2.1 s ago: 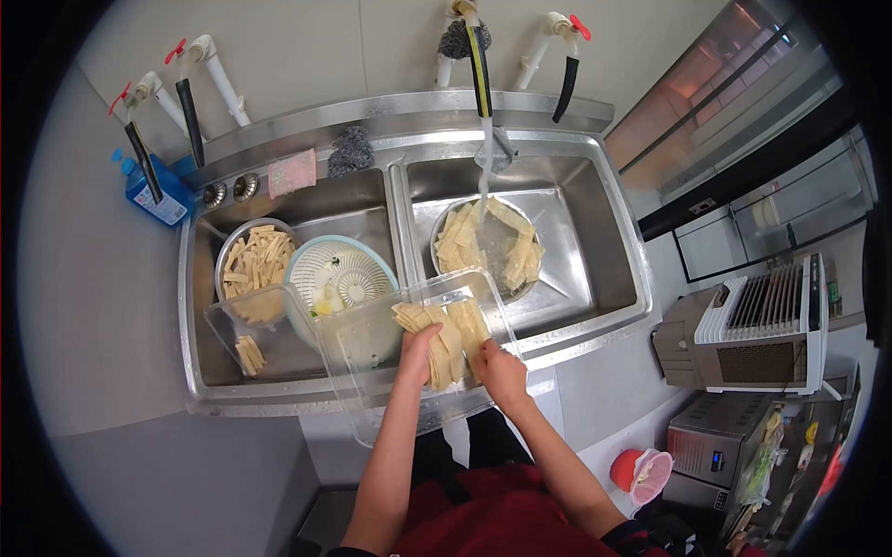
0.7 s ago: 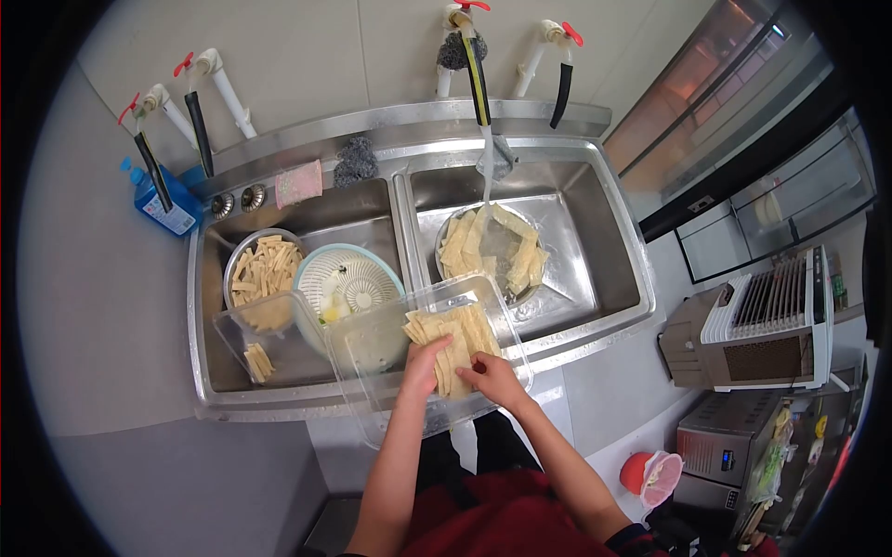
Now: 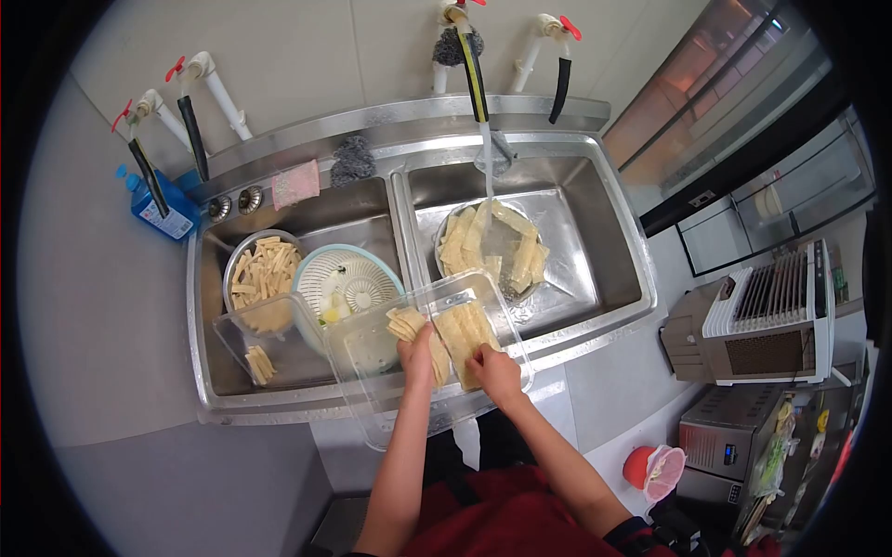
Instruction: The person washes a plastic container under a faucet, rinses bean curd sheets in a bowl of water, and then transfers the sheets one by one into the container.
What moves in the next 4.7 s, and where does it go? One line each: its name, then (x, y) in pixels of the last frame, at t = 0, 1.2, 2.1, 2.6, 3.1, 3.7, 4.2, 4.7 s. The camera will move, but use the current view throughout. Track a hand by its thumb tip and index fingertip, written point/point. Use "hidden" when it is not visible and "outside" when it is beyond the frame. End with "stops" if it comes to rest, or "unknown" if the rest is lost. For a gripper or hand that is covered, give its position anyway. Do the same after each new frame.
bunch of bean curd sheets: (424, 343) (409, 342) (413, 347) (410, 354) (412, 347) (403, 359) (412, 347) (409, 364)
left hand: (430, 326)/(425, 317) (420, 325)/(418, 322) (427, 335)/(421, 337) (415, 347)/(418, 336) (417, 344)/(412, 343) (402, 339)/(405, 334) (418, 342)/(407, 334) (401, 351)/(417, 350)
right hand: (470, 362)/(479, 361) (463, 369)/(477, 372) (454, 370)/(464, 376) (432, 382)/(443, 383) (446, 378)/(455, 379) (423, 383)/(429, 386) (438, 382)/(446, 383) (419, 399)/(428, 391)

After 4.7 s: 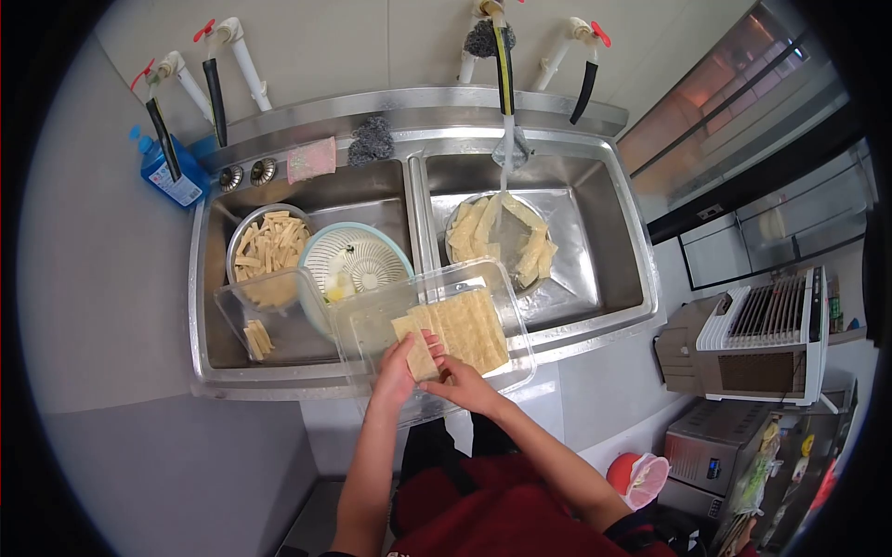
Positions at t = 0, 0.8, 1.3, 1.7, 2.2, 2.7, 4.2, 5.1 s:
bunch of bean curd sheets: (415, 347) (423, 343) (449, 342) stops
left hand: (409, 333)/(425, 333) (414, 326)/(406, 311) (538, 324)/(539, 317) (533, 247)/(520, 243) (518, 257)/(515, 256) (523, 261)/(525, 253) (513, 260)/(524, 257) (514, 253)/(520, 250)
right hand: (424, 383)/(433, 375) (435, 377)/(444, 379) (558, 269)/(561, 266) (534, 261)/(537, 260) (531, 240)/(536, 247) (533, 255)/(527, 254) (537, 235)/(534, 228) (559, 255)/(556, 233)

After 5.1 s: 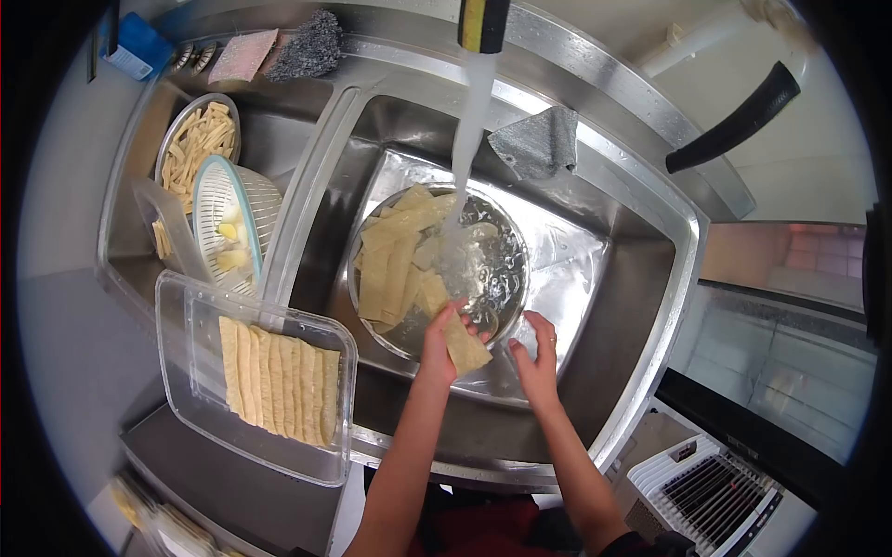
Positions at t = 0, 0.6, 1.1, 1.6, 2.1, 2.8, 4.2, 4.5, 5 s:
bunch of bean curd sheets: (454, 329) (437, 336) (458, 359) (415, 356) (419, 358) (429, 369) (430, 369) (440, 343) (469, 372)
left hand: (447, 302)/(464, 300) (436, 313)/(444, 307) (433, 330)/(476, 332) (425, 341)/(416, 318) (419, 333)/(422, 322) (411, 343)/(438, 341) (434, 340)/(442, 327) (431, 334)/(442, 326) (448, 334)/(463, 321)
right hand: (509, 347)/(530, 311) (505, 329)/(496, 329) (483, 393)/(466, 366) (467, 373)/(473, 355) (481, 376)/(483, 367) (447, 409)/(445, 394) (467, 394)/(471, 384) (465, 362)/(458, 360) (487, 391)/(487, 382)

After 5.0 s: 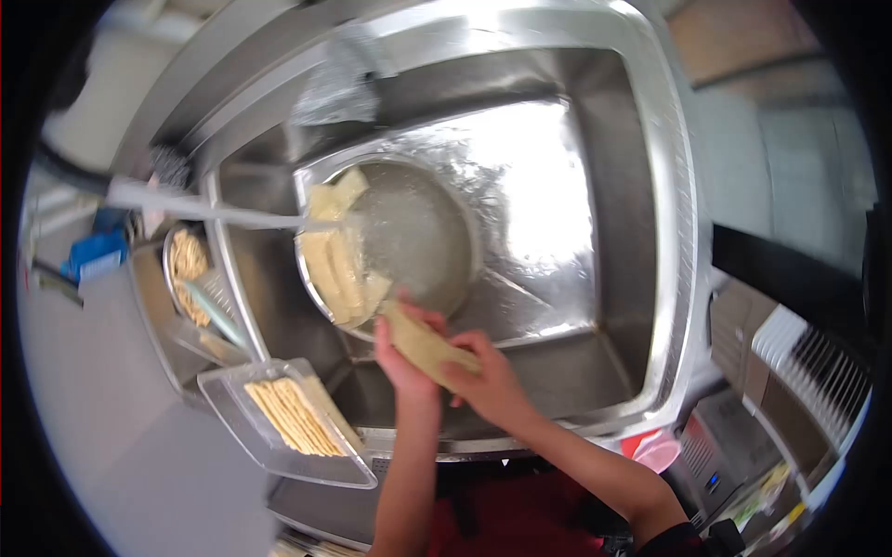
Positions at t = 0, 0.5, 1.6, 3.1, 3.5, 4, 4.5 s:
bunch of bean curd sheets: (425, 347) (411, 359) (394, 366) (382, 394) (415, 367) (374, 361) (420, 363)
left hand: (388, 317)/(405, 292) (389, 331)/(402, 315) (381, 350)/(386, 335) (357, 376)/(369, 357) (387, 337)/(412, 323) (360, 341)/(373, 314) (385, 322)/(395, 301)
right hand: (445, 363)/(451, 349) (363, 203)/(372, 194) (324, 266)/(335, 258) (409, 319)/(408, 291) (370, 338)/(378, 335) (388, 379)/(392, 339) (425, 374)/(443, 381)

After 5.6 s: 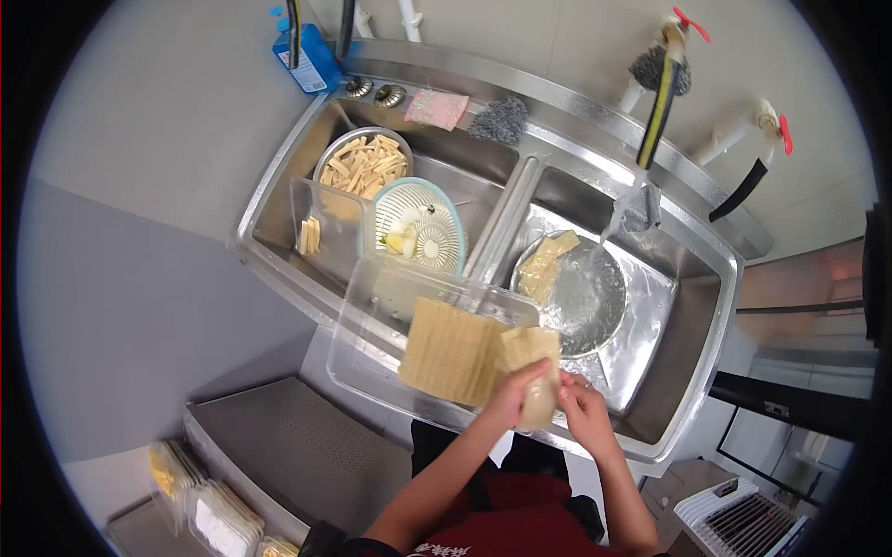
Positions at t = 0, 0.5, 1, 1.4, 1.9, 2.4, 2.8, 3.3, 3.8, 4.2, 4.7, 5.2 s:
bunch of bean curd sheets: (531, 373) (372, 349) (376, 343) (368, 348) (369, 344) (343, 356) (362, 347) (352, 357) (355, 346) (358, 349) (349, 343) (344, 346)
left hand: (549, 367)/(563, 369) (387, 350)/(397, 338) (388, 348)/(392, 334) (375, 349)/(377, 335) (378, 349)/(386, 333) (358, 365)/(366, 347) (369, 346)/(377, 335) (367, 364)/(374, 352) (361, 342)/(373, 333) (374, 363)/(383, 344) (354, 347)/(361, 331) (356, 352)/(362, 338)
right hand: (556, 392)/(555, 382) (397, 328)/(399, 322) (414, 313)/(417, 312) (424, 308)/(426, 304) (396, 316)/(403, 310) (408, 309)/(411, 302) (396, 307)/(405, 297) (399, 312)/(402, 299) (371, 311)/(377, 306) (393, 305)/(400, 303) (372, 304)/(383, 299) (380, 308)/(388, 304)

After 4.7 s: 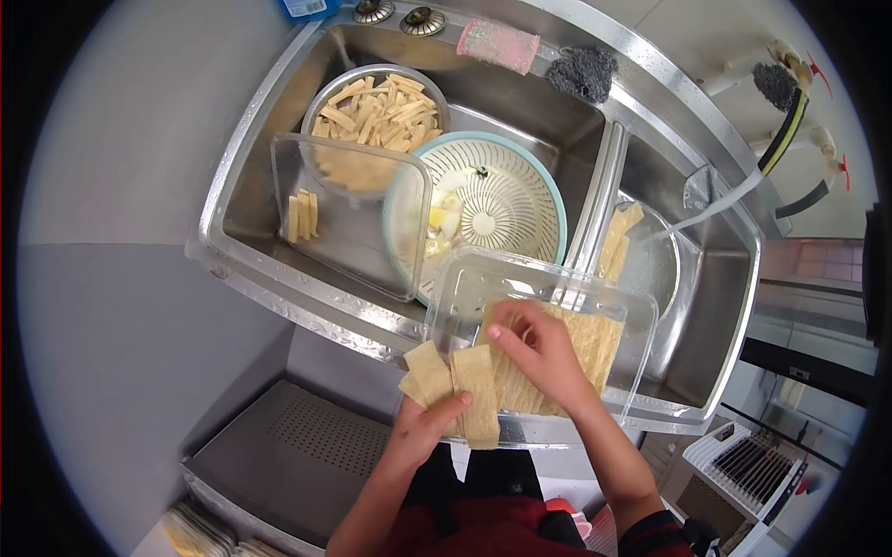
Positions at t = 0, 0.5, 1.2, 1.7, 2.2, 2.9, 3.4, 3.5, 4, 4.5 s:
bunch of bean curd sheets: (452, 390) (441, 394) (435, 394) (433, 414) (442, 384) (443, 397) (416, 421) (409, 427) (483, 368) (548, 371)
left hand: (466, 396)/(461, 367) (465, 401)/(462, 375) (462, 397)/(454, 375) (462, 425)/(451, 399) (461, 389)/(463, 371) (456, 390)/(467, 383) (438, 428)/(437, 409) (431, 437)/(432, 418) (483, 408)/(489, 396) (530, 443)/(525, 416)
right hand: (492, 333)/(500, 321) (482, 330)/(491, 321) (471, 377)/(473, 357) (482, 326)/(492, 315) (467, 355)/(469, 351) (460, 360)/(465, 355) (464, 316)/(466, 307) (463, 312)/(466, 302) (493, 322)/(494, 319) (700, 307)/(697, 302)

